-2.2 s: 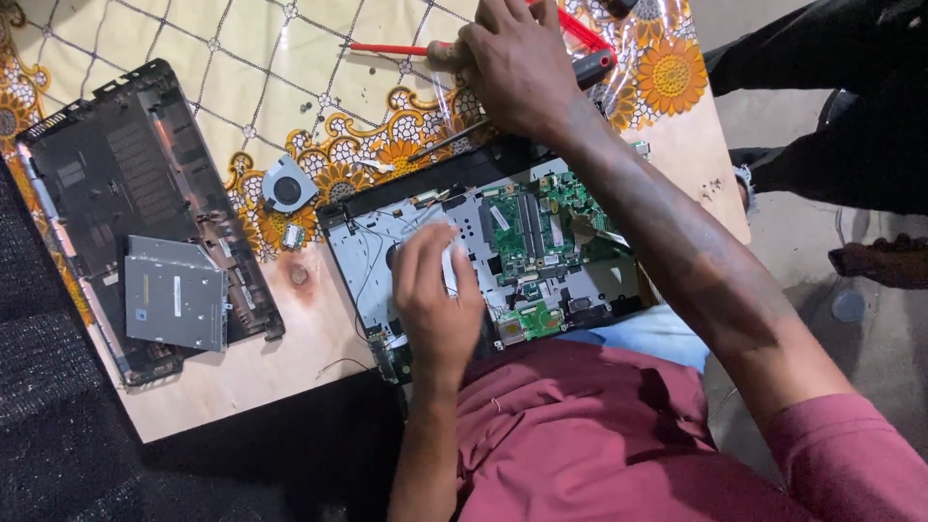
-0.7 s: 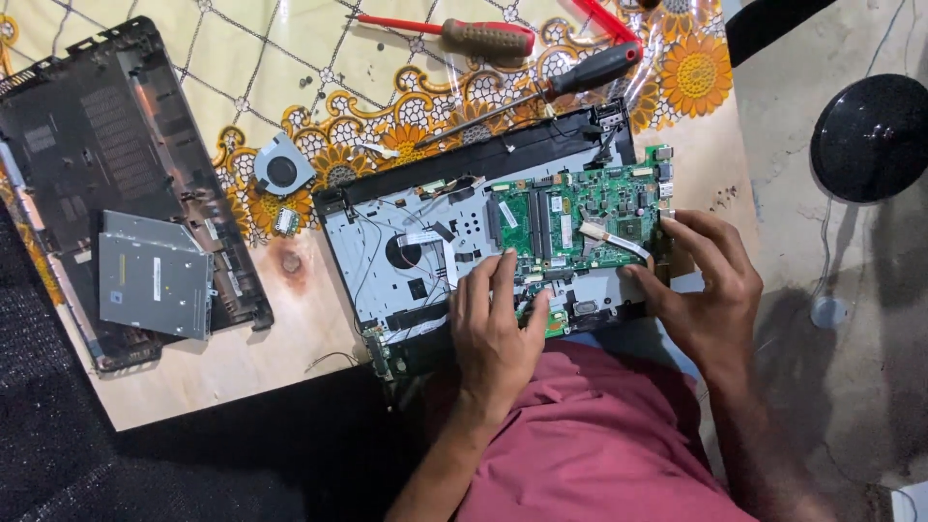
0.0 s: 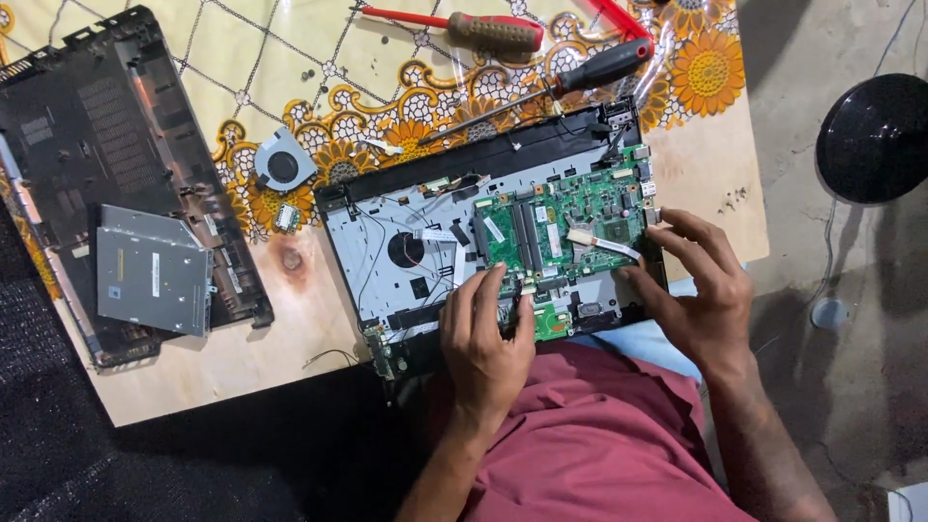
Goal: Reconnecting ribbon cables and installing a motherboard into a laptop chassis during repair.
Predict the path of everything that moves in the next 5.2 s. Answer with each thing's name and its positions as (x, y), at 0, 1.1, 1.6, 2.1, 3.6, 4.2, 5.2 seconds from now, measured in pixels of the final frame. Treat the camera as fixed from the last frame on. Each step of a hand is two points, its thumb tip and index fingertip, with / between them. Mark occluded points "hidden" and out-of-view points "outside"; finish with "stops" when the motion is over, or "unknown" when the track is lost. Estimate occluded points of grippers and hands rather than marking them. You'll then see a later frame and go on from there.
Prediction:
left hand: (525, 300)/(502, 266) (534, 296)/(512, 270) (544, 319)/(522, 283) (535, 318)/(517, 282) (536, 321)/(518, 285) (535, 316)/(514, 276) (615, 147)/(611, 143)
right hand: (627, 276)/(649, 230) (621, 253)/(644, 217) (620, 261)/(638, 219) (618, 260)/(634, 218) (618, 263)/(632, 221) (620, 265)/(633, 223) (631, 254)/(658, 210)

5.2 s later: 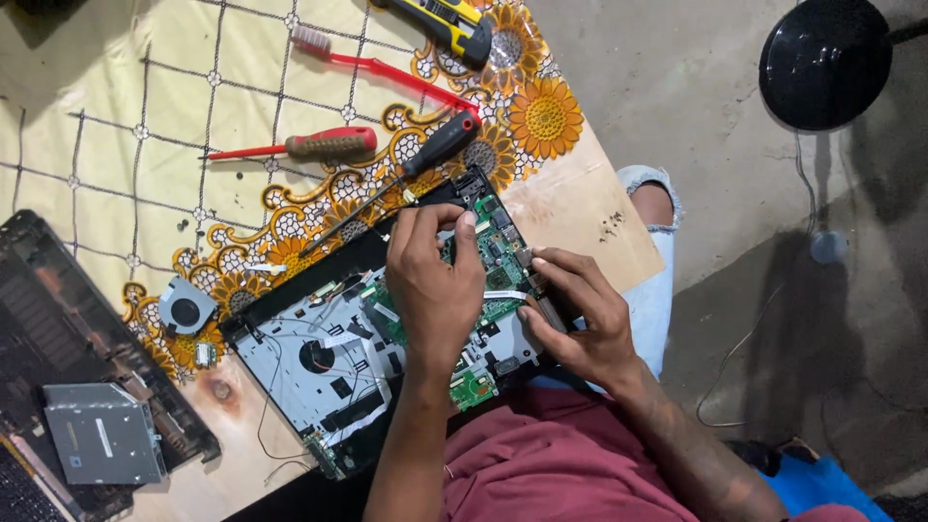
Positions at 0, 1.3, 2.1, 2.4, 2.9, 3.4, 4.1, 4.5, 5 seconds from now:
green laptop motherboard: (471, 278) (455, 282) (451, 291) (464, 287) (464, 287) (452, 289) (447, 296) (434, 309) (434, 309)
left hand: (465, 219)/(463, 214) (506, 231)/(506, 219) (497, 230)/(501, 218) (494, 240)/(499, 216) (396, 336)/(393, 315) (453, 360)/(434, 317) (443, 348)/(423, 302) (371, 398)/(362, 379) (365, 396)/(358, 381)
right hand: (522, 306)/(531, 261) (556, 294)/(555, 261) (580, 271)/(569, 238) (573, 271)/(573, 235) (554, 287)/(561, 248) (508, 312)/(506, 270) (499, 272)/(498, 258) (520, 309)/(516, 278) (545, 306)/(535, 286)

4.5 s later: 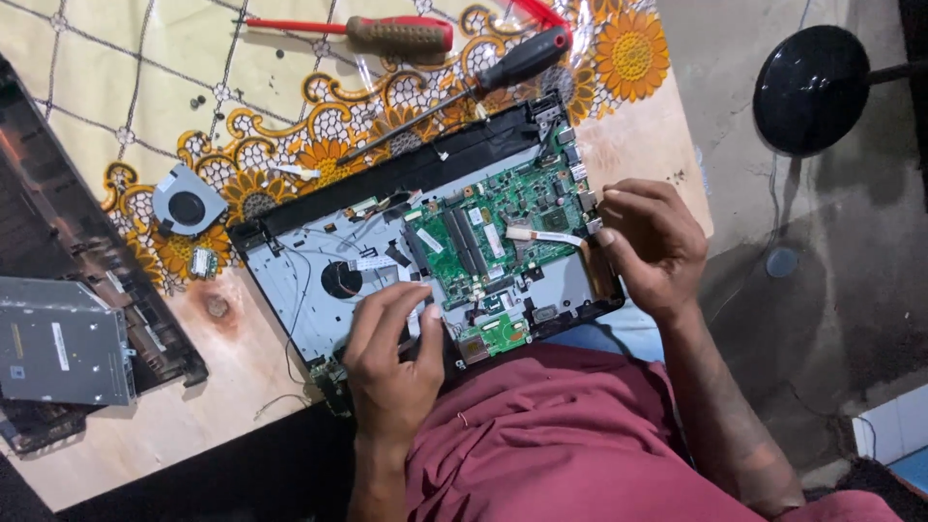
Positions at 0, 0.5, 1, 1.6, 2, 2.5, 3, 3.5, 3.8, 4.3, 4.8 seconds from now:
left hand: (431, 312)/(427, 288) (429, 308)/(427, 289) (477, 316)/(471, 299) (391, 335)/(385, 323) (197, 455)/(191, 449) (238, 382)/(229, 378) (234, 378)/(230, 368) (239, 372)/(234, 366) (241, 368)/(237, 361) stops
right hand: (605, 233)/(608, 198) (626, 234)/(621, 212) (628, 230)/(624, 216) (624, 227)/(621, 215) (625, 226)/(624, 218) (623, 224)/(624, 216) (623, 226)/(624, 220) (632, 228)/(630, 217) stops

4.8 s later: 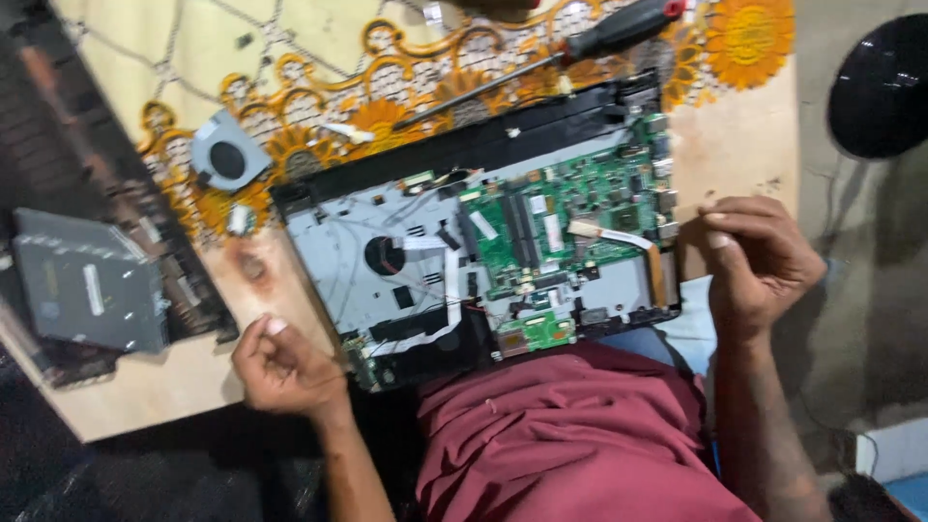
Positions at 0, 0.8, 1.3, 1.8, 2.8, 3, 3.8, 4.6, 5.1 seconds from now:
black display cable with connector: (439, 177) (439, 177) (439, 177) (439, 177) (439, 177) (439, 177) (439, 177) (475, 134) (497, 106)
left hand: (272, 325)/(264, 318) (269, 322)/(261, 313) (222, 377)/(215, 374) (677, 165)/(704, 144) (657, 154)/(676, 138) (675, 162)/(691, 141) (648, 152)/(666, 149) (580, 131)/(609, 102) (541, 119)/(544, 88)
right hand: (711, 237)/(714, 224) (716, 228)/(716, 215) (703, 240)/(705, 223) (674, 266)/(711, 197) (664, 261)/(709, 202) (664, 260)/(709, 201) (658, 260)/(698, 200) (661, 262)/(703, 200) (670, 258)/(699, 200)

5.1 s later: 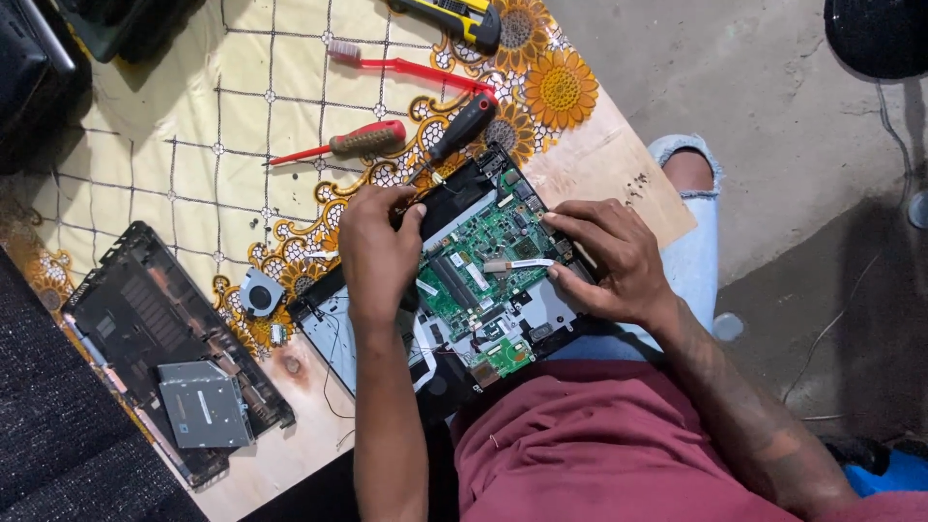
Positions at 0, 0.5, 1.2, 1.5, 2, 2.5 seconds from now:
black display cable with connector: (412, 207) (434, 236) (437, 236) stops
left hand: (416, 207)/(410, 190) (431, 228)/(433, 212) (440, 238)/(438, 220) (442, 241)/(441, 231) (438, 242)/(440, 225) (441, 244)/(450, 239)

